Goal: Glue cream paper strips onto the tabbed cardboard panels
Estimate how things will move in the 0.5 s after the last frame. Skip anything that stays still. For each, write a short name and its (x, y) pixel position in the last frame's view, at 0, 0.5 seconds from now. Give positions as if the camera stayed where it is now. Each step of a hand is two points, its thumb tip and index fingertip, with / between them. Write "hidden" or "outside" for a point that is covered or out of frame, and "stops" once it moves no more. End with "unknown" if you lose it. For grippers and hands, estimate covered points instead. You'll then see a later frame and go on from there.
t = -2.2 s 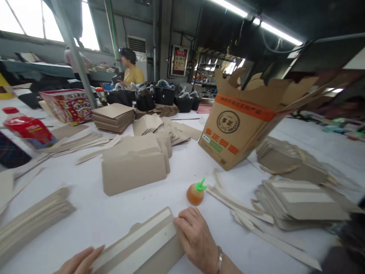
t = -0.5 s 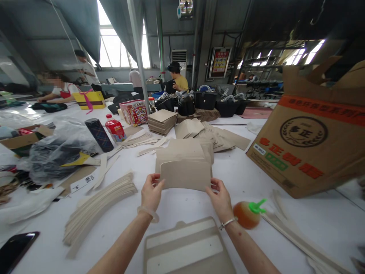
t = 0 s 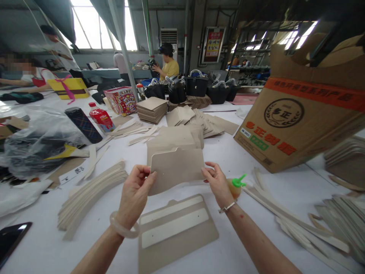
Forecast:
tabbed cardboard panel: (177, 167) (172, 154)
tabbed cardboard panel: (176, 172) (170, 181)
left hand: (156, 172)/(151, 173) (158, 145)/(151, 147)

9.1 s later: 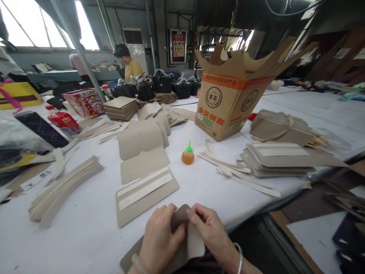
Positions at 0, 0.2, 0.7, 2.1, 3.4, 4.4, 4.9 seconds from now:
tabbed cardboard panel: (174, 242) (175, 252) (180, 264) (185, 263) (186, 263) (184, 256) (182, 255)
left hand: (179, 221)/(178, 223) (177, 233)/(180, 241) unknown
right hand: (187, 211)/(191, 225) (192, 213)/(188, 229) (190, 249)/(186, 251) (192, 245)/(190, 245) (194, 244)/(188, 245) (194, 236)/(188, 240) (194, 236)/(187, 242)

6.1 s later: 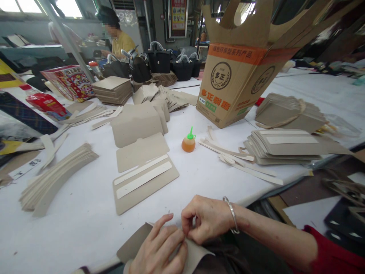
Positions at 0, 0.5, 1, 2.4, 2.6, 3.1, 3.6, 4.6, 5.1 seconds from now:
tabbed cardboard panel: (184, 253) (181, 255) (180, 253) (148, 188) (145, 184) stops
amber glue bottle with green nozzle: (188, 144) (188, 144) (188, 144) (188, 144) (188, 144) (188, 144) (188, 144) (188, 145) (197, 155)
left hand: (178, 246)/(186, 249) (173, 253)/(180, 253) (170, 255)/(177, 254) (116, 187)/(119, 195) (118, 179)/(111, 192) (116, 182)/(113, 193) (117, 181)/(115, 194) (157, 196)/(157, 185) (156, 193)/(157, 184)
right hand: (195, 237)/(185, 240) (192, 241)/(187, 243) (190, 236)/(187, 235) (171, 167)/(177, 173) (169, 165)/(174, 169) (171, 165)/(176, 170) (173, 165)/(175, 170) (188, 146)/(191, 140) (197, 154)/(200, 146)

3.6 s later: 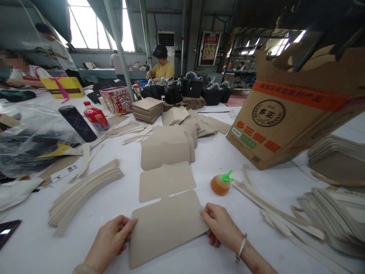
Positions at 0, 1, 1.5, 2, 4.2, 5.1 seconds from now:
amber glue bottle with green nozzle: (220, 184) (222, 188) (239, 211) (225, 223) (222, 221) (190, 217)
left hand: (138, 217)/(132, 232) (179, 255)/(180, 236) (180, 252)/(181, 234) (179, 254)/(180, 236) (179, 254)/(180, 236) (156, 272)/(165, 253)
right hand: (201, 211)/(204, 219) (223, 191)/(225, 182) (241, 212)/(240, 196) (220, 230)/(232, 206) (217, 228)/(227, 206) (188, 221)/(198, 200)

